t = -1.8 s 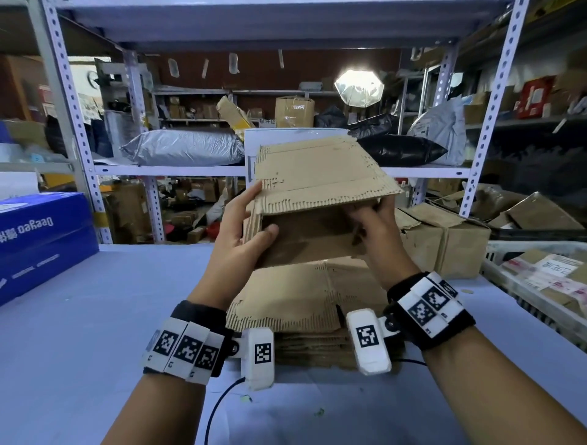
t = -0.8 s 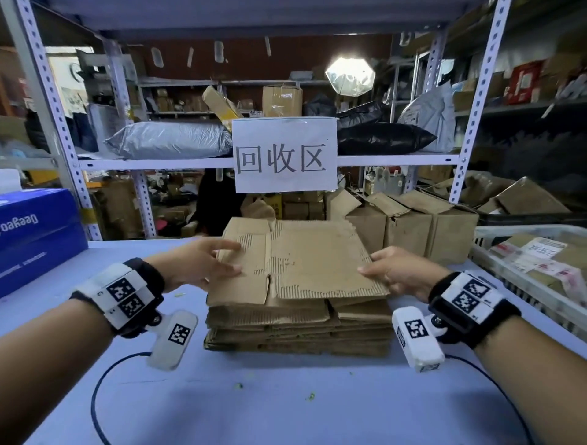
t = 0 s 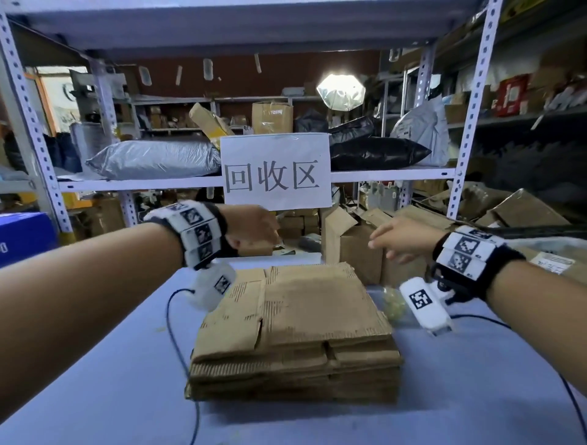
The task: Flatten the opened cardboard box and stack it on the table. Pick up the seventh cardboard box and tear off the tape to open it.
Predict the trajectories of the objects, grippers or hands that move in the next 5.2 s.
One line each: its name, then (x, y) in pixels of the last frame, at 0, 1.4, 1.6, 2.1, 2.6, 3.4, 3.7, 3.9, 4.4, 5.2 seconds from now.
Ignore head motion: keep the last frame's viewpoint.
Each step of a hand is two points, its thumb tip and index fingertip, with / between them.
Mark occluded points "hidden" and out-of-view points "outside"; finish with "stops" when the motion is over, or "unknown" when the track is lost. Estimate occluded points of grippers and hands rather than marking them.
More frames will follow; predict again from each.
brown cardboard box: (352, 246) (367, 207) (372, 201) (313, 163) (289, 186) (288, 212) (293, 235) (283, 234) (282, 224) (298, 202)
left hand: (278, 243)/(274, 238) (352, 164)/(346, 178) (366, 157)/(342, 161) (257, 130)/(265, 145) (270, 222)/(249, 196) (248, 230)/(246, 186) (236, 264)/(243, 211) (218, 273)/(227, 213) (226, 267)/(228, 214) (234, 215)/(225, 226)
right hand: (368, 246)/(370, 246) (390, 169)/(396, 172) (406, 168)/(404, 169) (360, 158)/(354, 153) (312, 184)/(320, 159) (318, 223)/(337, 168) (350, 248)/(348, 192) (353, 252)/(339, 199) (359, 244)/(347, 224) (389, 183)/(353, 184)

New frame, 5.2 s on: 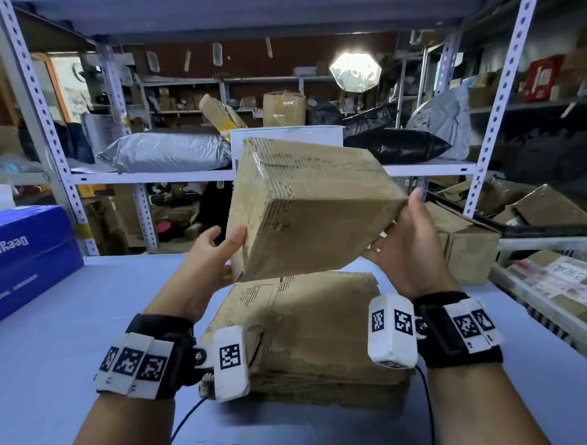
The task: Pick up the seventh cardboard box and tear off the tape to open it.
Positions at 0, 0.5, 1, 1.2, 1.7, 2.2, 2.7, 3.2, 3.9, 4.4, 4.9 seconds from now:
brown cardboard box: (312, 209) (285, 235) (289, 249) (292, 251) (291, 252) (293, 252) (295, 253) (296, 251) (292, 257) (289, 256) (286, 255)
strip of clear packing tape: hidden (313, 228) (328, 246) (332, 246) (331, 247) (335, 246) (349, 243) (356, 238) (352, 243) (351, 246) (351, 236)
left hand: (246, 222)/(237, 227) (237, 240)/(243, 231) (257, 249)/(257, 239) (264, 250)/(263, 239) (263, 251)/(261, 241) (266, 250)/(264, 240) (268, 251)/(266, 240) (271, 247)/(267, 238) (265, 251)/(261, 241) (257, 251)/(254, 240) (255, 251)/(252, 240)
right hand: (408, 191)/(369, 190) (362, 225)/(347, 219) (299, 254)/(343, 223) (312, 246)/(344, 239) (308, 247)/(345, 237) (329, 235)/(347, 244) (326, 232)/(348, 244) (333, 224)/(354, 240) (348, 229)/(353, 248) (360, 226)/(368, 259) (335, 231)/(337, 241)

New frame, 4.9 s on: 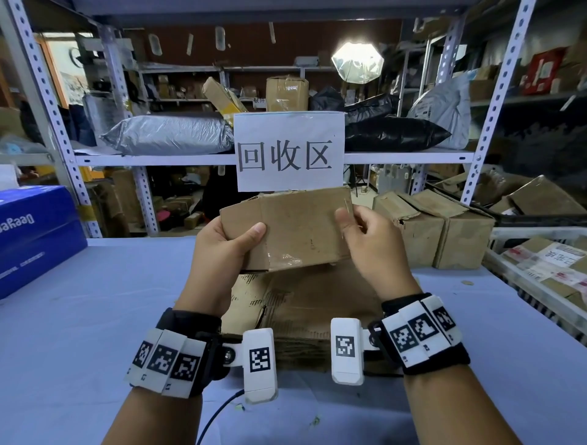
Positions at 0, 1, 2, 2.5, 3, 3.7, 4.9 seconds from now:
brown cardboard box: (289, 230) (285, 229) (294, 217) (308, 217) (313, 218) (324, 223) (325, 229)
strip of clear packing tape: (351, 213) (356, 220) (366, 212) (373, 212) (364, 211) (356, 209) (356, 221)
left hand: (260, 225)/(257, 216) (249, 223)/(245, 211) (249, 202)/(245, 190) (268, 197)/(264, 187) (294, 202)/(266, 150) (311, 270)/(318, 184) (308, 275)/(314, 185)
right hand: (337, 207)/(338, 218) (358, 211)/(348, 223) (371, 210)/(368, 214) (379, 216)/(378, 213) (370, 202)/(364, 197) (371, 201)/(371, 191) (343, 223)/(349, 213)

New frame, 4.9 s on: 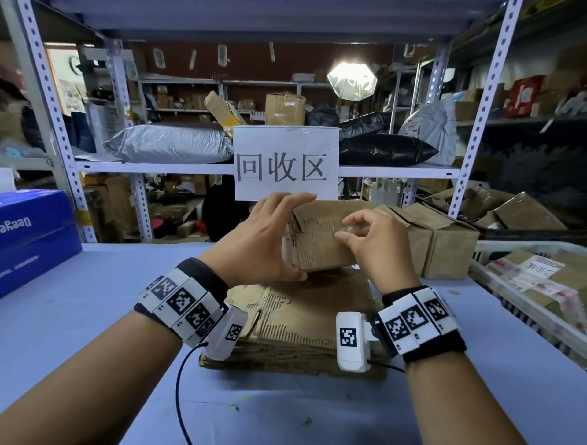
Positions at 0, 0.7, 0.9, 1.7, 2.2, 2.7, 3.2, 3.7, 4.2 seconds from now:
brown cardboard box: (319, 236) (318, 235) (318, 235) (315, 235) (316, 234) (320, 236) (318, 236) (311, 234) (310, 223)
strip of clear packing tape: (349, 229) (347, 227) (348, 227) (351, 226) (351, 225) (365, 233) (375, 229) (374, 232) (360, 211)
left hand: (303, 279)/(309, 195) (296, 279)/(301, 197) (298, 279)/(302, 196) (289, 274)/(291, 194) (290, 268)/(292, 191) (287, 274)/(291, 197) (286, 275)/(293, 198) (276, 272)/(278, 195) (280, 256)/(288, 181)
right hand: (336, 231)/(342, 222) (354, 221)/(358, 219) (357, 205)/(351, 219) (358, 225)/(375, 210) (339, 235)/(349, 224) (377, 214)/(368, 228) (353, 223)/(367, 231) (379, 215)/(377, 220) (367, 201)/(354, 204)

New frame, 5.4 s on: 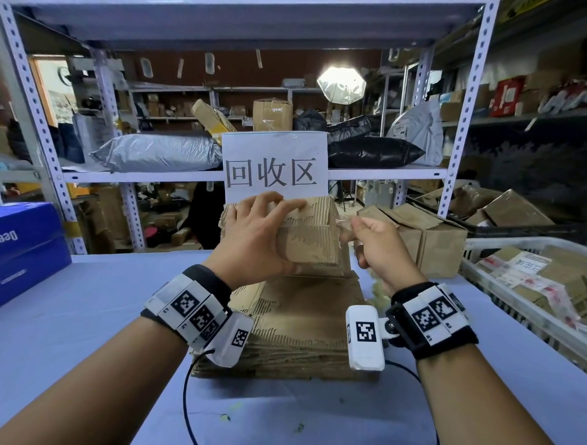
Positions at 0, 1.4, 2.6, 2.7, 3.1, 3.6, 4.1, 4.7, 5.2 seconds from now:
brown cardboard box: (293, 237) (290, 235) (297, 239) (298, 239) (299, 240) (297, 237) (287, 235) (279, 221) (289, 240)
strip of clear packing tape: (346, 228) (349, 238) (374, 250) (383, 261) (383, 295) hidden hidden hidden hidden
left hand: (306, 270)/(301, 202) (296, 273)/(293, 203) (306, 274)/(303, 207) (307, 275)/(305, 207) (305, 276)/(307, 208) (303, 272)/(303, 204) (293, 266)/(293, 201) (298, 255)/(289, 197) (292, 234)/(277, 187)
right hand: (356, 215)/(341, 225) (352, 227)/(344, 223) (371, 238)/(365, 239) (378, 251)/(375, 251) (391, 303)/(395, 300) (345, 281)/(357, 287) (339, 317)/(338, 285) (333, 226)/(335, 221) (315, 231)/(326, 214)

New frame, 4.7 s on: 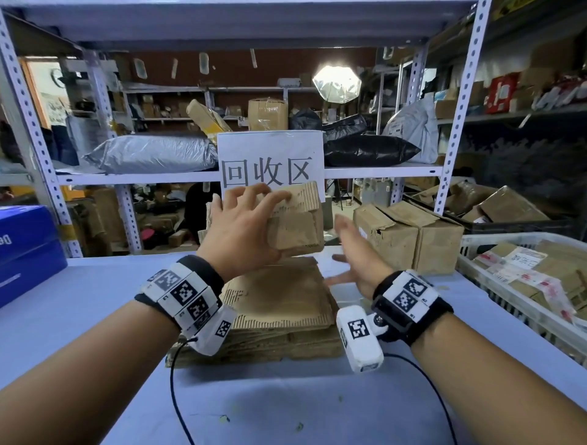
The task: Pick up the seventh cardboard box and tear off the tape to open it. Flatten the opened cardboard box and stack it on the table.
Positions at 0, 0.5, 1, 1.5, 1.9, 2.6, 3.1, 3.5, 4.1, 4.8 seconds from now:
brown cardboard box: (275, 220) (286, 239) (284, 212) (283, 215) (281, 216) (299, 208) (283, 226) (265, 231) (253, 294) (270, 278)
left hand: (295, 254)/(285, 196) (289, 233)/(273, 186) (248, 245)/(235, 189) (249, 237)/(223, 174) (248, 207)/(231, 185) (249, 229)/(251, 181) (228, 216)/(240, 206) (207, 228)/(209, 203) (207, 308)/(202, 286) (230, 266)/(217, 245)
right hand: (330, 224)/(331, 219) (311, 230)/(323, 213) (315, 236)/(320, 200) (309, 255)/(316, 215) (303, 254)/(333, 189) (326, 214)/(335, 196) (352, 199)/(318, 211) (298, 250)/(313, 221) (294, 296)/(303, 275) (315, 275)/(320, 259)

